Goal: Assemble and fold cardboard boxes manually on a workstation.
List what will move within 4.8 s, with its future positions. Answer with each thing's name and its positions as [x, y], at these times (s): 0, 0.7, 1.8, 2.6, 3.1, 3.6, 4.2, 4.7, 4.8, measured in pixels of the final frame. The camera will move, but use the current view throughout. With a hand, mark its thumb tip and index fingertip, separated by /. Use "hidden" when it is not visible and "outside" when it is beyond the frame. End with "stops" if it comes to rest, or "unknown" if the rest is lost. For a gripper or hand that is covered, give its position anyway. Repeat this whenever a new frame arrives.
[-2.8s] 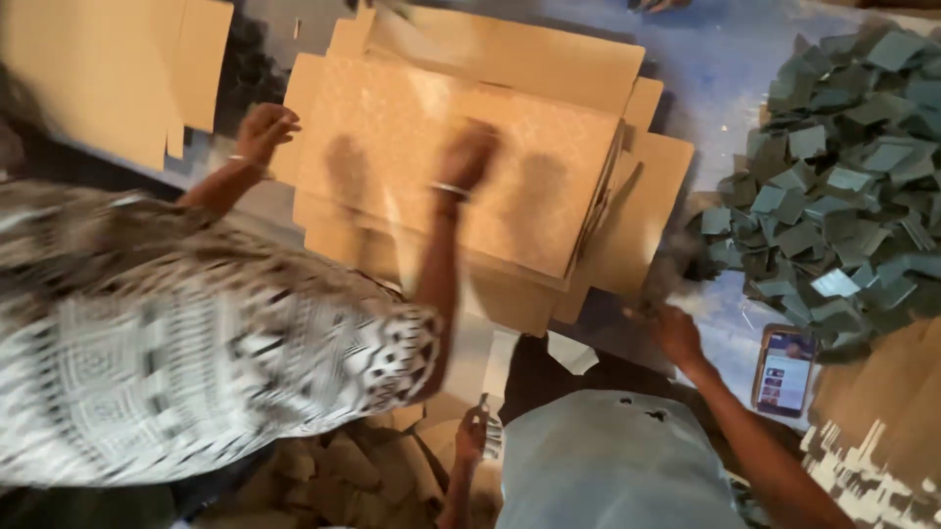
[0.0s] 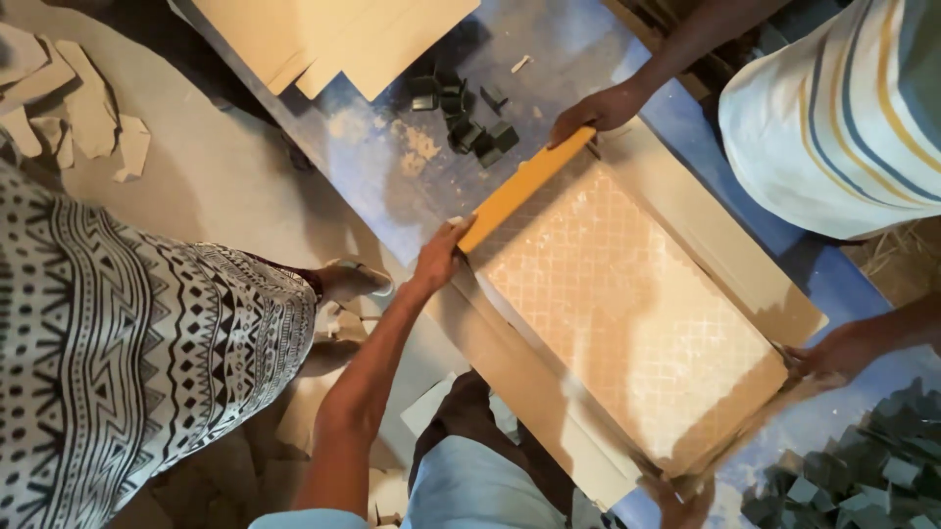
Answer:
yellow and brown cardboard box blank: [625, 309] [610, 279] [622, 389] [693, 308] [730, 266] [730, 266] [730, 266] hidden hidden
yellow and brown cardboard box blank: hidden hidden outside outside outside outside outside [784, 474] [710, 394]
dark green plastic corner protector: [459, 250] [440, 229] hidden hidden hidden hidden hidden hidden hidden
left hand: [458, 255]/[474, 214] [460, 232]/[437, 235] [522, 456]/[543, 425] unknown
right hand: [665, 499]/[705, 488] [668, 430]/[653, 425] [589, 514]/[589, 497] outside outside outside outside outside/[596, 520] outside/[582, 510]

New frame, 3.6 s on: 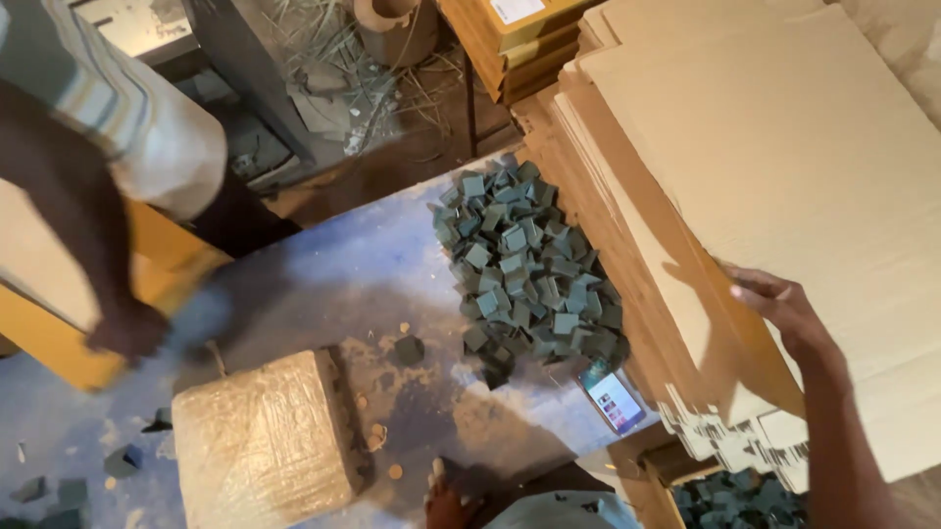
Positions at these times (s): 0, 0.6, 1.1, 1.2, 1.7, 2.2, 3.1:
yellow and brown cardboard box blank: [779, 206] [728, 236] [335, 372] [289, 413] [272, 451] stops
left hand: [483, 499]/[466, 468] outside/[417, 522] outside outside outside outside outside
right hand: [731, 293]/[721, 270] [701, 303]/[703, 297] outside outside [586, 451]/[583, 451] [584, 444]/[575, 431] [493, 392]/[501, 393]

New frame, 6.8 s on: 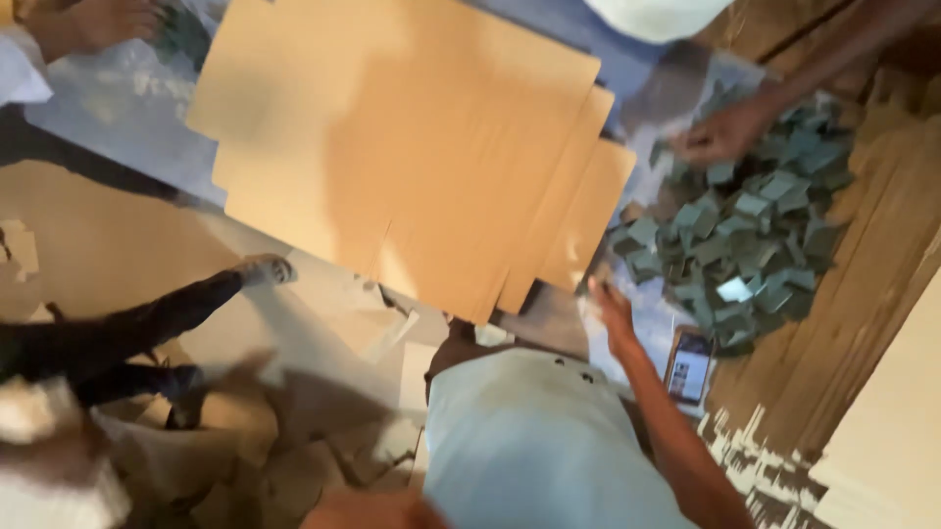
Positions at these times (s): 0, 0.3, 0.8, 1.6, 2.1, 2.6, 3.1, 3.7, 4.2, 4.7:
yellow and brown cardboard box blank: [404, 147] [404, 147] [404, 147] [404, 147] [404, 147] [404, 147] [404, 147] [404, 147] [404, 147] [431, 155]
dark green plastic corner protector: hidden [476, 383] [416, 394] [425, 373] [403, 368] [349, 372] [286, 377] [388, 333] [259, 195] [288, 204]
dark green plastic corner protector: [595, 282] [581, 273] [590, 261] [581, 256] [582, 272] [517, 297] [543, 321] [547, 243] [589, 266] [581, 278]
right hand: [591, 290]/[586, 292] [582, 263]/[576, 262] [592, 242]/[584, 248] [579, 232]/[572, 243] [575, 248]/[573, 254] [511, 292]/[496, 300] [551, 298]/[540, 304] [540, 230]/[548, 248] [586, 255]/[589, 270] [576, 281]/[575, 289]

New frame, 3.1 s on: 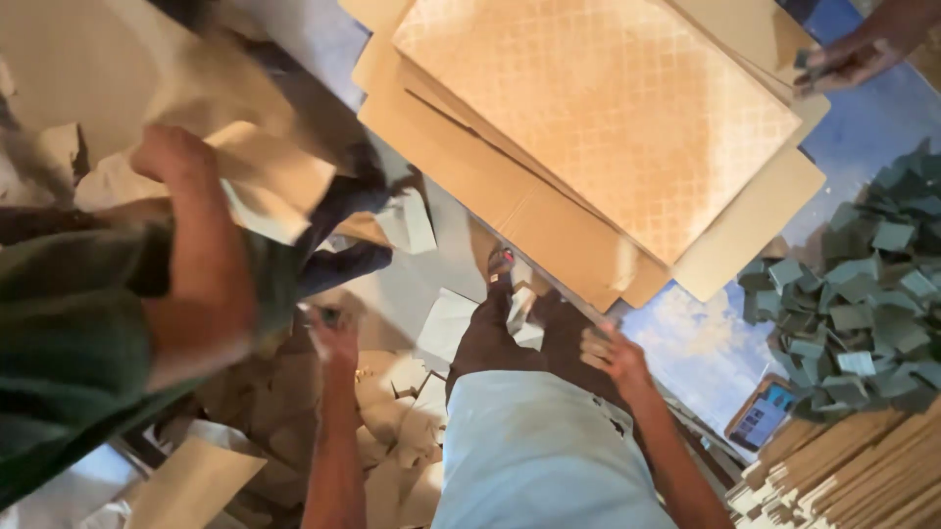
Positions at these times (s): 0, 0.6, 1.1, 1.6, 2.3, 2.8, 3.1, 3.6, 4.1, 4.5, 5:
yellow and brown cardboard box blank: [588, 118] [588, 118] [588, 118] [538, 135] [546, 131] [542, 132] [543, 140] [587, 131] [616, 234] [611, 210] [659, 193]
dark green plastic corner protector: [329, 316] [441, 307] [353, 124] [379, 141] hidden hidden hidden hidden hidden hidden hidden
dark green plastic corner protector: [595, 344] [625, 265] [661, 303] [645, 309] hidden hidden hidden hidden hidden hidden hidden
left hand: [352, 302]/[367, 298] [449, 324]/[441, 294] [356, 123]/[359, 137] [377, 123]/[376, 128] [355, 130]/[328, 108] [381, 114]/[375, 123] [396, 136]/[373, 139] [376, 75]/[382, 101] [496, 257]/[521, 236] [506, 241]/[528, 214] [544, 256]/[556, 223]
right hand: [614, 325]/[596, 325] [624, 250]/[623, 269] [662, 292]/[658, 306] [637, 310]/[634, 318] [634, 308]/[663, 326] [628, 284]/[615, 279] [635, 296]/[624, 302] [626, 301]/[608, 305] [609, 334]/[603, 326] [850, 510]/outside outside

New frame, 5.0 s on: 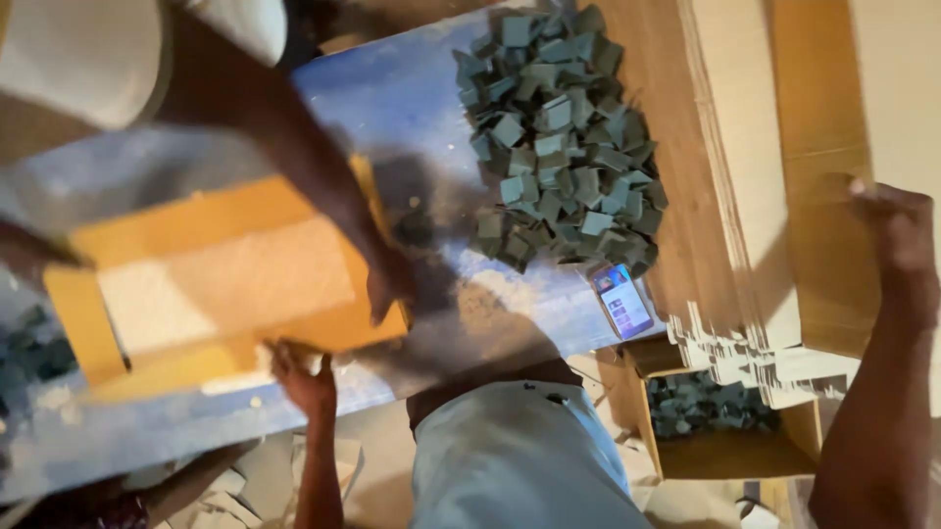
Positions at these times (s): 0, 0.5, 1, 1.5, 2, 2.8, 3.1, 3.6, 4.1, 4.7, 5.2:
yellow and brown cardboard box blank: [228, 282] [98, 267] hidden hidden hidden hidden hidden hidden hidden hidden hidden
yellow and brown cardboard box blank: [875, 176] [542, 216] [145, 475] [76, 516] [44, 358] stops
dark green plastic corner protector: hidden hidden hidden hidden [481, 305] [432, 366] [406, 389] [407, 406] [414, 398] [393, 393] [388, 363]
dark green plastic corner protector: hidden hidden hidden hidden hidden hidden hidden [490, 317] [480, 349] [490, 332] [438, 363]
left hand: [327, 355]/[289, 338] [455, 399]/[422, 353] [319, 450]/[321, 454] [271, 504]/[268, 507] [315, 459]/[276, 470] [432, 365]/[425, 343] [406, 391]/[399, 376] [403, 414]/[406, 394] [411, 418]/[416, 389] [391, 391]/[393, 384] [403, 385]/[383, 352]
right hand: [861, 206]/[855, 218] [543, 375]/[541, 362] outside/[356, 510] [510, 408]/[514, 400] [468, 291]/[478, 290] [440, 366]/[444, 357] [493, 304]/[507, 266] [485, 306]/[506, 307] [468, 365]/[491, 351] [480, 332]/[502, 342] [418, 345]/[432, 349]

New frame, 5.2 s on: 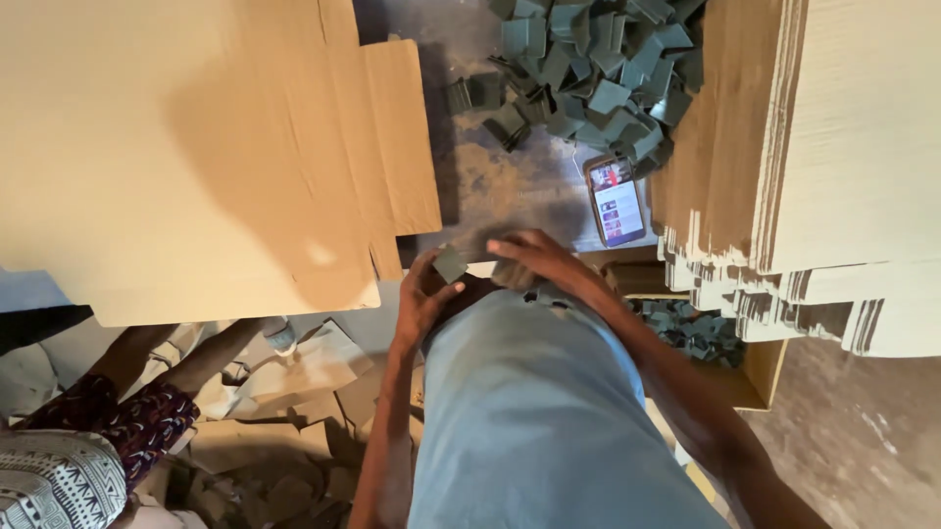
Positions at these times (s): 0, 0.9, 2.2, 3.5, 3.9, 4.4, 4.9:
dark green plastic corner protector: [448, 264] [469, 268] [475, 267] [476, 263] [488, 262] [485, 258] [447, 271]
dark green plastic corner protector: [509, 270] [490, 257] [498, 269] [504, 241] [506, 255] [503, 254] [512, 241]
left hand: [462, 288]/[445, 252] [463, 277]/[467, 244] [474, 278]/[475, 253] [458, 269]/[457, 269] [499, 281]/[495, 266] [486, 274]/[489, 266] [448, 283]/[454, 270]
right hand: [496, 247]/[499, 257] [498, 256]/[491, 265] [495, 297]/[483, 266] [499, 260]/[503, 219] [505, 274]/[499, 237] [500, 274]/[496, 238] [505, 253]/[511, 243]

